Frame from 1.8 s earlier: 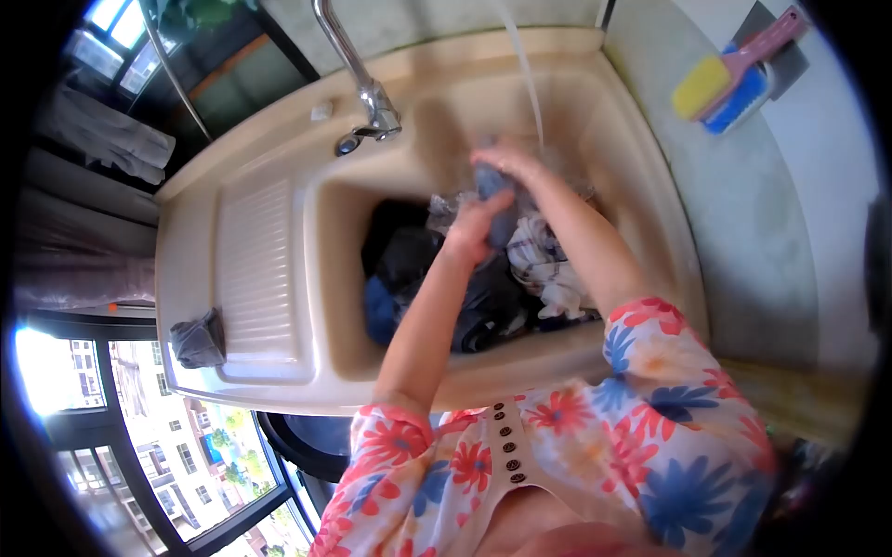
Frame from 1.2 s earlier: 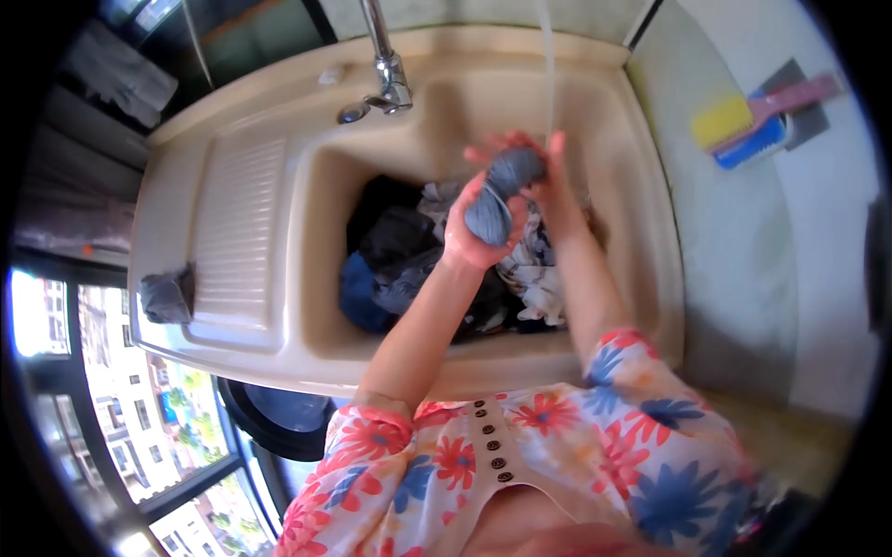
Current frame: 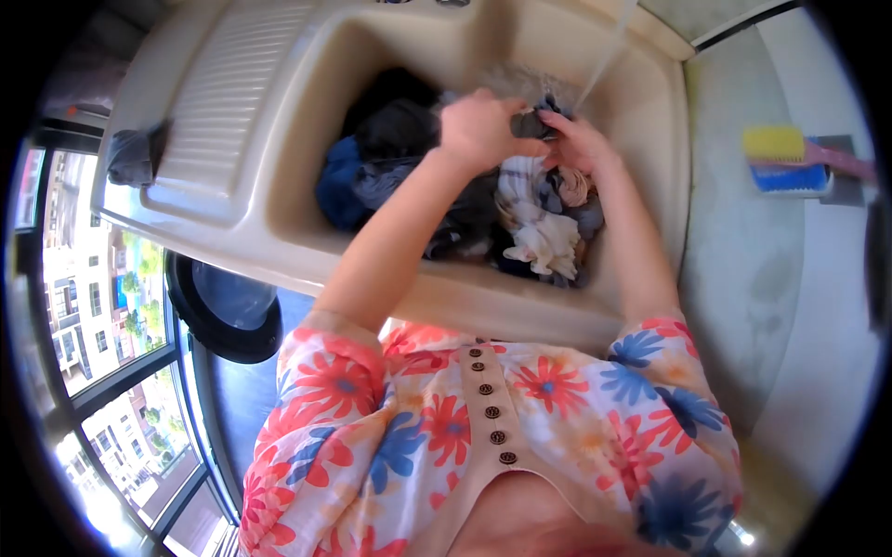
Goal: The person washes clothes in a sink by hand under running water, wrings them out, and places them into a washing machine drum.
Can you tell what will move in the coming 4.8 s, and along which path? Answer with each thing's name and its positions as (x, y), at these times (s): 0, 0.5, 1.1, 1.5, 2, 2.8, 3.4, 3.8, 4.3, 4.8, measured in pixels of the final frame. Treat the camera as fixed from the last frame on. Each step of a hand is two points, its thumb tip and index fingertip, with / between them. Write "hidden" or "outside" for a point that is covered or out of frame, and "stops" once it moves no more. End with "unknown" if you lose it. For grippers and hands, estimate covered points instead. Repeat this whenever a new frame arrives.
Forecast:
small blue-gray garment: (534, 121) (215, 133) (276, 335) (249, 331) (282, 352) hidden hidden hidden hidden hidden
larger gray garment: (383, 182) (383, 182) (383, 182) (383, 182) (383, 182) (383, 182) (383, 182) (451, 179) (490, 73) (532, 108)
round black washing machine door: (226, 302) (226, 302) (226, 302) (180, 311) (210, 250) stops
left hand: (540, 151)/(518, 103) (133, 171)/(162, 123) (283, 341)/(284, 338) (243, 343)/(245, 341) (279, 348)/(282, 348) (220, 278)/(230, 274) (228, 109)/(231, 99) (412, 178)/(412, 160) (495, 21)/(500, 25) (525, 121)/(517, 92)
right hand: (543, 115)/(533, 114) (485, 85)/(462, 51) (363, 147)/(362, 137) (368, 151)/(367, 142) (388, 149)/(389, 140) (566, 131)/(566, 125) (586, 169)/(584, 157) (535, 164)/(529, 150) (512, 105)/(507, 89) (541, 136)/(546, 134)

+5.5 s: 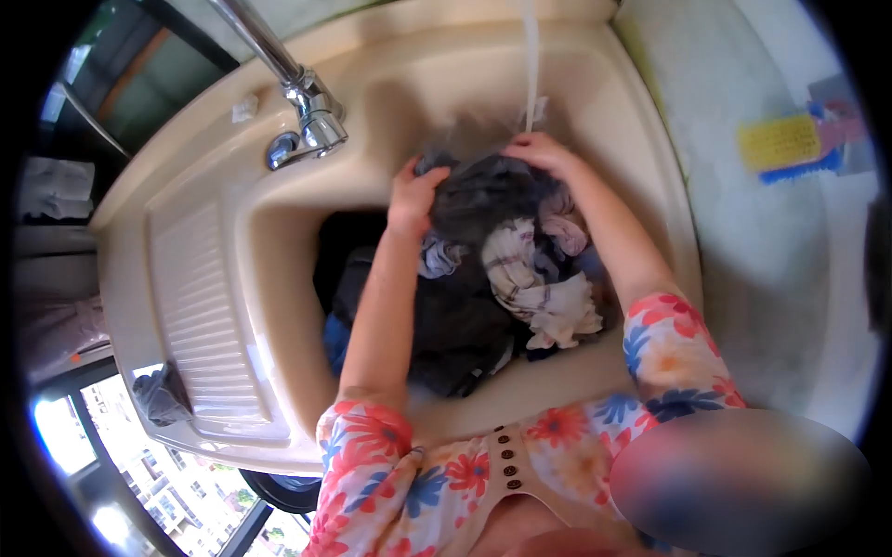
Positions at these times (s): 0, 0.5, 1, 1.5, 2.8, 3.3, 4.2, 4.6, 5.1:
larger gray garment: (485, 192) (478, 188) (494, 170) (484, 182) (473, 177) (458, 198) (489, 104) (479, 182) (447, 195)
left hand: (439, 169)/(434, 153) (437, 167)/(436, 155) (442, 179)/(422, 169) (414, 211)/(435, 182) (411, 176)/(416, 166) (430, 172)/(433, 164) (484, 71)/(473, 26) (461, 237)/(455, 214) (416, 181)/(424, 173)
right hand: (502, 149)/(506, 152) (500, 160)/(506, 139) (527, 125)/(544, 115) (540, 162)/(537, 119) (518, 153)/(512, 132) (447, 227)/(431, 203) (493, 69)/(483, 11) (512, 183)/(507, 165) (464, 174)/(460, 157)

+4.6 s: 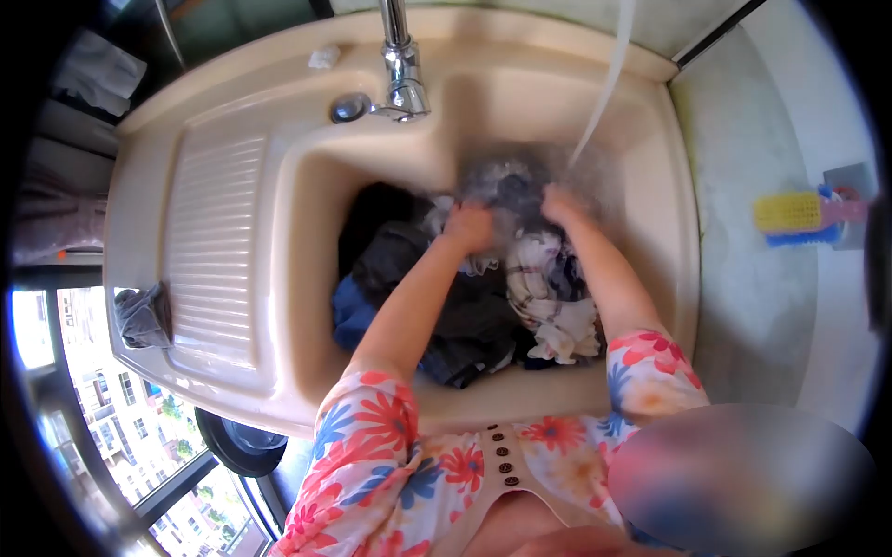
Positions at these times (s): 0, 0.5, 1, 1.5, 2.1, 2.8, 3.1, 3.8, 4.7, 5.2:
larger gray garment: (513, 195) (488, 197) (520, 190) (503, 180) (491, 228) (522, 218) (520, 220) (520, 252) (542, 249) (506, 309)
left hand: (489, 238)/(488, 216) (468, 173)/(475, 169) (485, 233)/(487, 221) (479, 244)/(482, 230) (466, 196)/(509, 205) (492, 208)/(516, 194) (468, 208)/(516, 186) (506, 270)/(501, 239) (546, 273)/(545, 264) (560, 344)/(558, 339)
right hand: (543, 203)/(543, 187) (509, 181)/(509, 165) (562, 183)/(554, 164) (530, 170)/(526, 141) (519, 303)/(494, 294) (523, 196)/(496, 176) (567, 146)/(523, 130) (518, 228)/(513, 232) (518, 232)/(503, 229) (467, 312)/(470, 305)

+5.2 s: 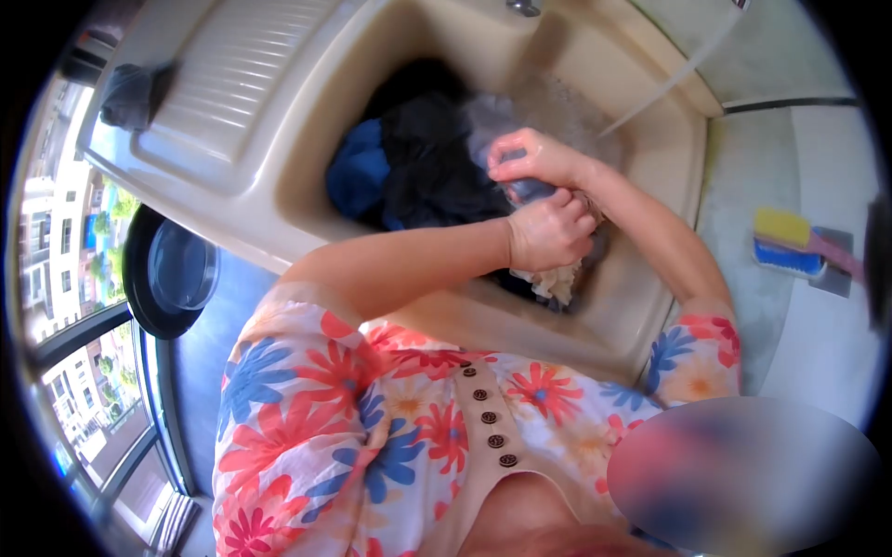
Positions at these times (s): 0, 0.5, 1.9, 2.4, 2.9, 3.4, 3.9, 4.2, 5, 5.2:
larger gray garment: (532, 192) (447, 105) hidden hidden hidden hidden hidden hidden hidden hidden
light lavender-gray garment: (488, 125) (488, 125) (488, 125) (503, 130) (566, 139) (522, 140) (532, 124) (526, 122) (536, 130) (566, 127)
left hand: (565, 251)/(566, 244) (392, 41)/(406, 39) (175, 212)/(186, 204) (176, 26)/(190, 9) (512, 125)/(515, 117) (506, 106)/(517, 116) (484, 121)/(482, 99) (495, 119)/(497, 109) (456, 119)/(472, 111) (452, 127)/(467, 119)
right hand: (496, 178)/(500, 175) (553, 69)/(514, 55) (349, 66)/(344, 57) (540, 103)/(540, 102) (605, 133)/(607, 132) (525, 95)/(524, 96) (570, 145)/(571, 129) (561, 132)/(563, 125) (611, 152)/(607, 151) (658, 140)/(656, 132)

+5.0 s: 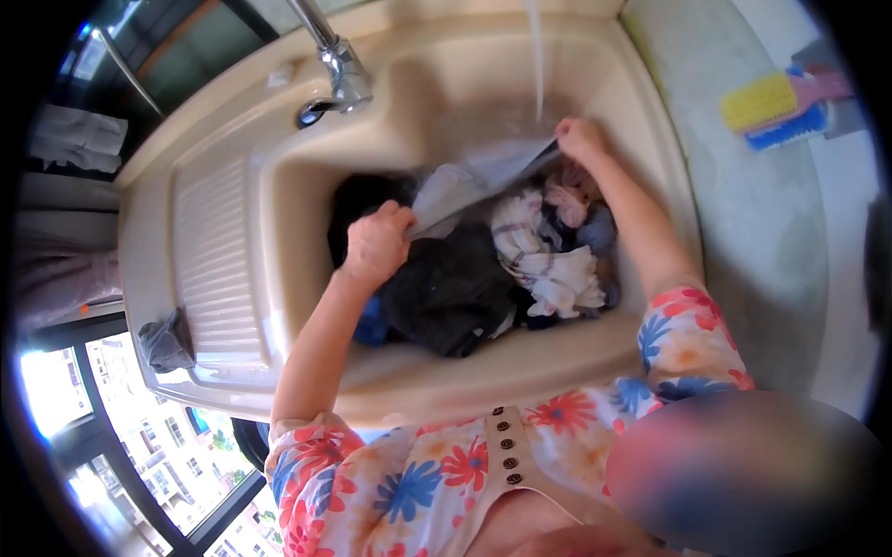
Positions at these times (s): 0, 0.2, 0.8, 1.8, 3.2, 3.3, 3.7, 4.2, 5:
light lavender-gray garment: (477, 181) (490, 173) (464, 169) (449, 184) (454, 180) (453, 178) (458, 169) (450, 163) (454, 261)
left hand: (401, 239)/(407, 224) (402, 249)/(408, 235) (377, 176)/(395, 157) (417, 154)/(478, 149) (480, 220)/(461, 220) (473, 226)/(465, 223) (396, 161)/(433, 159) (437, 177)/(429, 169) (534, 293)/(530, 286)
right hand: (562, 132)/(558, 133) (586, 98)/(577, 94) (524, 132)/(518, 134) (481, 200)/(463, 188) (434, 168)/(444, 151) (435, 189)/(444, 154) (456, 131)/(458, 104) (458, 160)/(453, 158) (424, 275)/(420, 265)

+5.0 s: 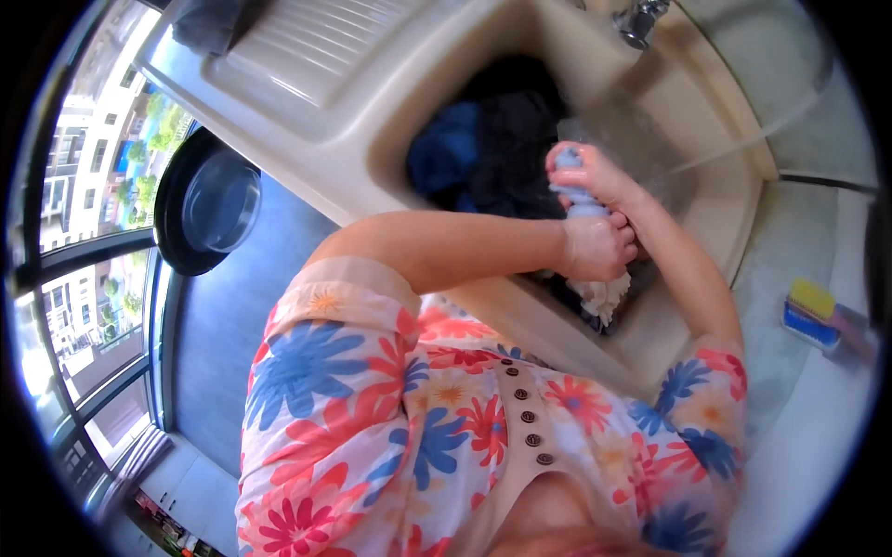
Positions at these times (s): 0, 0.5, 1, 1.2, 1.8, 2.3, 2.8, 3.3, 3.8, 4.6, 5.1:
light lavender-gray garment: (578, 192) (234, 35) (259, 286) (298, 234) hidden hidden hidden hidden hidden hidden hidden
small cream-white garment: hidden hidden hidden hidden (571, 125) (571, 125) (568, 114) (603, 164) (671, 107) (603, 131) (608, 130)
pink and dark bunched clothes: (631, 228) (631, 228) (631, 228) (631, 228) (631, 228) (631, 228) (655, 212) (630, 201) (653, 192) stops
left hand: (606, 269)/(608, 261) (166, 13)/outside (268, 273)/(268, 272) (287, 222)/(290, 221) (199, 149)/(209, 144) outside (621, 156)/(626, 142) (598, 163)/(604, 165) (726, 100)/(729, 98) (601, 96)/(595, 108) (619, 91)/(610, 86)
right hand: (555, 177)/(554, 168) (503, 21)/(488, 12) (416, 42)/(406, 35) (433, 45)/(423, 38) (419, 30)/(411, 26) (619, 174)/(621, 169) (665, 176)/(660, 174) (632, 204)/(644, 190) (613, 149)/(608, 137) (636, 125)/(632, 125) (640, 151)/(643, 150)

